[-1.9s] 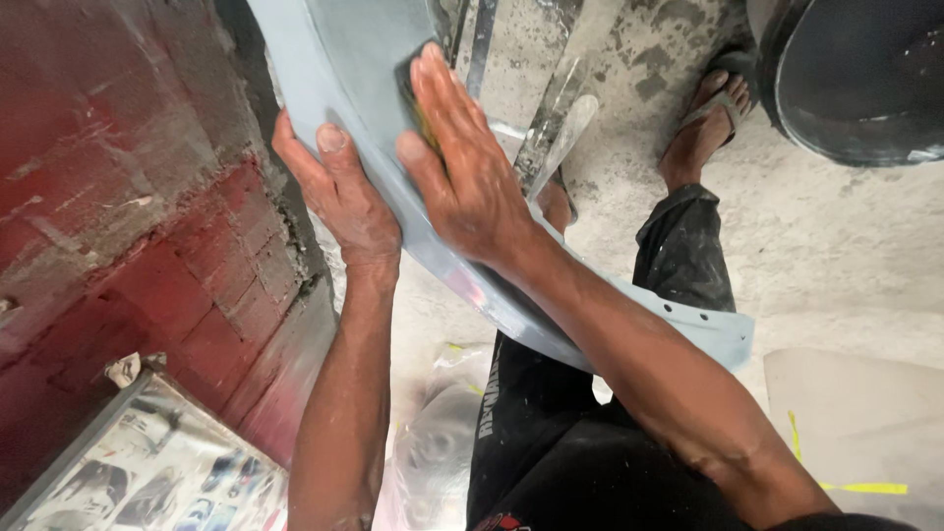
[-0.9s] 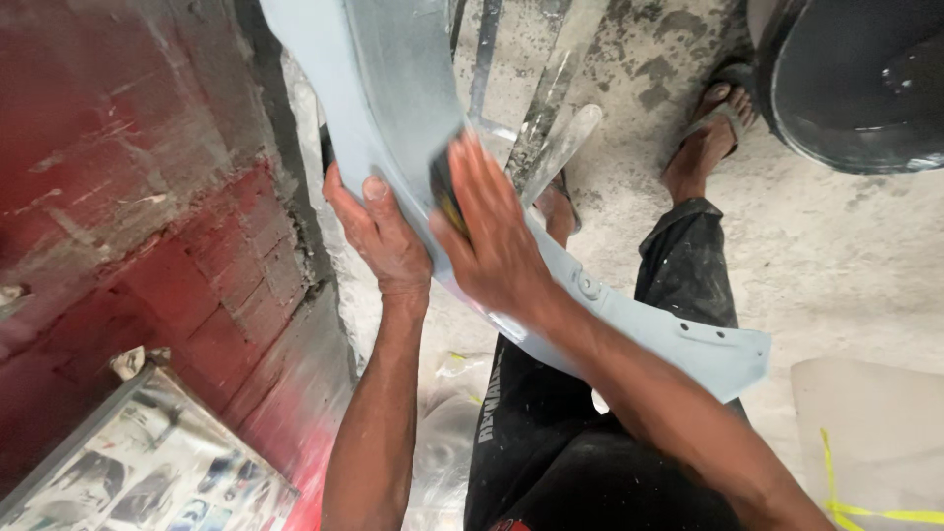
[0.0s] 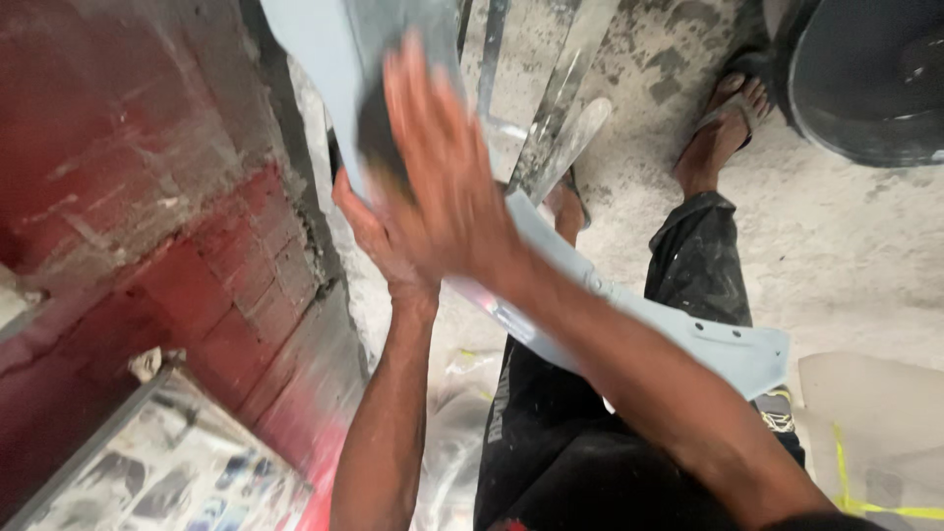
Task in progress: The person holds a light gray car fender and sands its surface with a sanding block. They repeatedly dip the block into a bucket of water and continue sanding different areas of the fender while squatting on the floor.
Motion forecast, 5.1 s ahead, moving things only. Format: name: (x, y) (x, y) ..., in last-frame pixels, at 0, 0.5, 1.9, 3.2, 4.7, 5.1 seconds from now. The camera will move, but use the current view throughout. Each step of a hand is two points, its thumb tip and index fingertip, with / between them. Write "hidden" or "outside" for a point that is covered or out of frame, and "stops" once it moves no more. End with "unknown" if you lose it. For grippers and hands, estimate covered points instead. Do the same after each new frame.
light gray car fender: (354, 89) (365, 91) (378, 128) (456, 267) (437, 180) (440, 185)
black and yellow sandpaper pad: (379, 140) (386, 153) (409, 85) (323, 53) (469, 280) (500, 242)
left hand: (384, 186)/(355, 159) (404, 185)/(355, 166) (376, 192)/(353, 163) (392, 186)/(345, 161) (375, 194)/(349, 164) (375, 194)/(351, 166)
right hand: (376, 171)/(405, 72) (374, 175)/(396, 85) (393, 124)/(429, 32) (336, 120)/(360, 43) (453, 301)/(477, 228) (502, 278)/(525, 222)

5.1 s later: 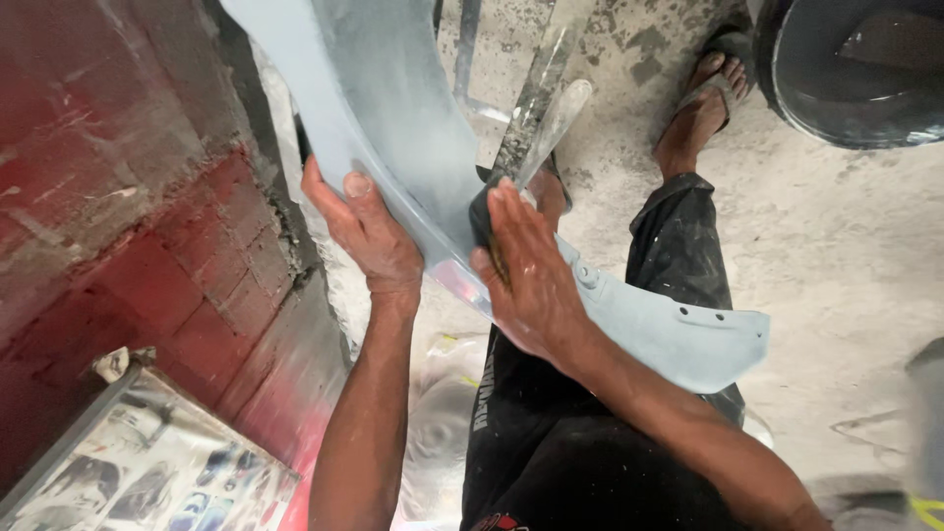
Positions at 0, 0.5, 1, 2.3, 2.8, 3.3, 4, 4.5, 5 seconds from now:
light gray car fender: (420, 170) (434, 179) (427, 185) (438, 201) (451, 221) (460, 219) (461, 222) (460, 217) (471, 220)
black and yellow sandpaper pad: (484, 229) (524, 284) (535, 268) (661, 283) (640, 285) (651, 323) (641, 319) (651, 324) (635, 319)
right hand: (487, 265)/(509, 207) (514, 305)/(526, 249) (532, 309)/(552, 255) (664, 293)/(646, 262) (632, 285)/(640, 286) (610, 286)/(629, 292) (617, 273)/(621, 281) (613, 288)/(629, 294) (590, 286)/(607, 284)

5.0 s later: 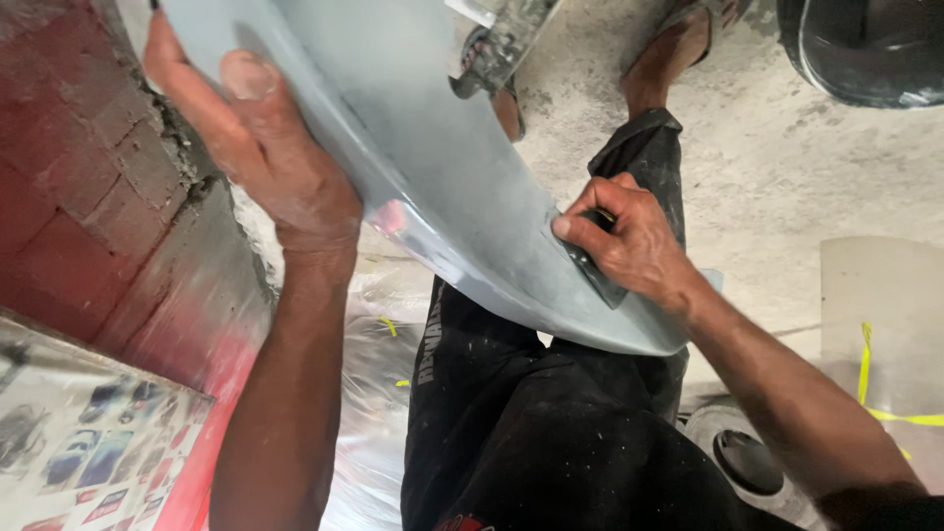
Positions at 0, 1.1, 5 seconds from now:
light gray car fender: (428, 140) (409, 141) (400, 79)
black and yellow sandpaper pad: (597, 270) (625, 259) (595, 252)
left hand: (248, 82)/(185, 11) (242, 86)/outside outside
right hand: (554, 230)/(571, 228) (606, 208)/(614, 216) (590, 248)/(586, 218)

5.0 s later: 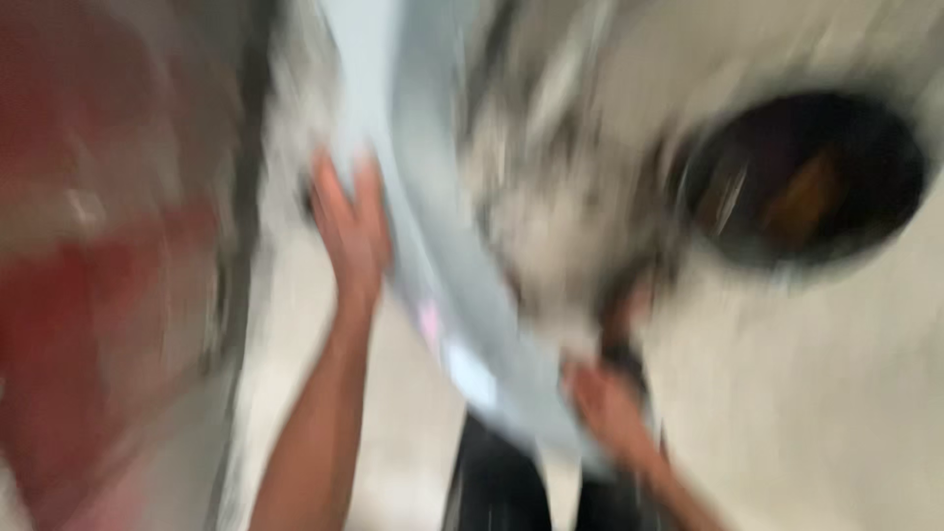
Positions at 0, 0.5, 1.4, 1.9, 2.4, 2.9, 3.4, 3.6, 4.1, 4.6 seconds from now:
light gray car fender: (425, 221) (375, 176) (401, 269) (410, 293) (424, 320) (427, 316) (468, 338) (474, 341) (460, 316) (464, 328)
black and yellow sandpaper pad: (569, 381) (524, 363) (510, 382) (513, 393) (611, 361) (720, 378) hidden hidden hidden (644, 295)
left hand: (364, 167)/(324, 143) (301, 119)/(281, 92) (480, 383)/(403, 358) (483, 366)/(405, 356) (461, 415)/(422, 389) (480, 409)/(519, 371) (494, 400)/(508, 359) (495, 400)/(503, 358) (488, 390)/(492, 347) (507, 388)/(503, 349)
right hand: (564, 373)/(561, 353) (510, 362)/(513, 344) (531, 397)/(505, 361) (525, 389)/(492, 347) (568, 368)/(550, 340) (734, 380)/(721, 350) (746, 252)/(730, 241) (726, 216)/(713, 208) (680, 183)/(674, 174) (622, 294)/(616, 283)

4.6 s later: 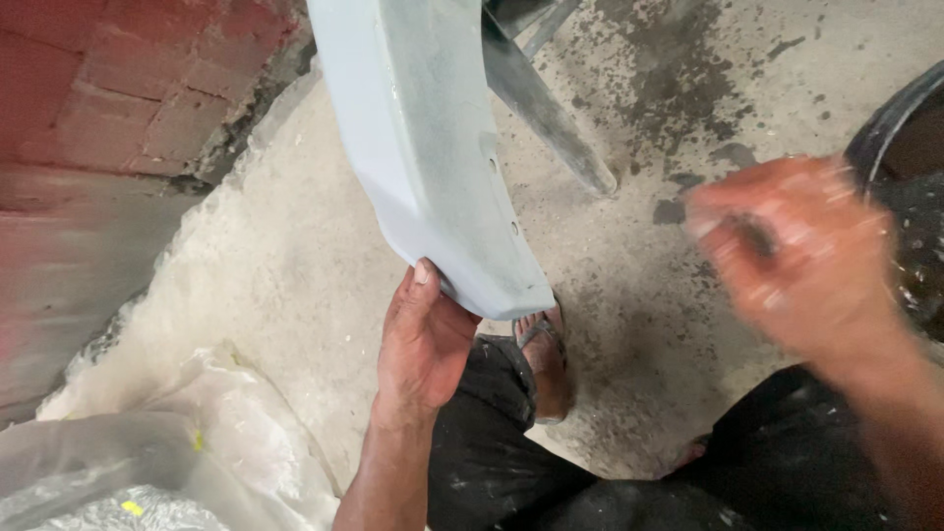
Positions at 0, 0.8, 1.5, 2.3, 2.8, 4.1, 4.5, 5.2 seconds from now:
light gray car fender: (420, 125) (423, 157) (414, 139) (402, 9) (413, 54) (413, 54) (413, 54) (411, 75)
black and yellow sandpaper pad: (752, 236) (602, 233) hidden hidden hidden hidden (675, 322) (598, 210)
left hand: (419, 266)/(455, 231) (420, 262)/(452, 229) (428, 283)/(455, 247) (443, 256)/(473, 237) (330, 234)/(344, 215) (687, 314)/(689, 286) (643, 348)/(642, 324) (396, 289)/(396, 226)
right hand: (710, 218)/(712, 191) (569, 242)/(564, 211) outside (895, 210)/(890, 213) (908, 205)/(920, 199) (726, 312)/(699, 230) (666, 325)/(623, 299) (555, 260)/(559, 264)

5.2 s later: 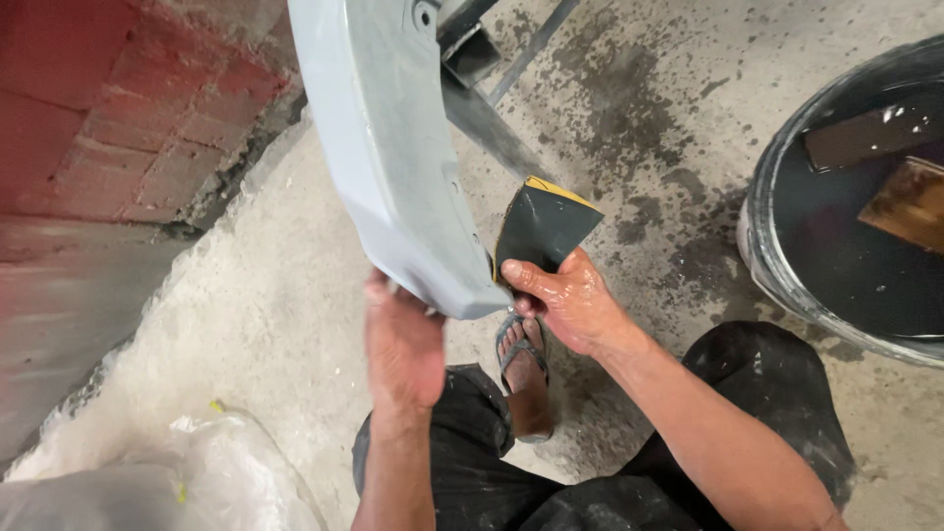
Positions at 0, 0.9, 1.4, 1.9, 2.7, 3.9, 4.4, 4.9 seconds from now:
light gray car fender: (383, 125) (387, 148) (385, 157) (384, 151) (382, 157) (412, 184) (397, 177) (406, 185)
black and yellow sandpaper pad: (543, 226) (533, 198) (514, 149) (516, 130) (516, 139) (536, 44) (510, 38) (475, 50)
left hand: (376, 292)/(376, 246) (403, 277)/(408, 240) (406, 279)/(409, 242) (407, 283)/(410, 245) (406, 284)/(408, 244) (424, 318)/(451, 280) (414, 314)/(445, 277) (422, 314)/(457, 276)
right hand: (511, 268)/(515, 272) (468, 229)/(475, 208) (458, 191)/(470, 178) (465, 172)/(468, 176) (454, 174)/(456, 175) (466, 59)/(479, 75) (451, 34)/(456, 47) (478, 30)/(477, 19)

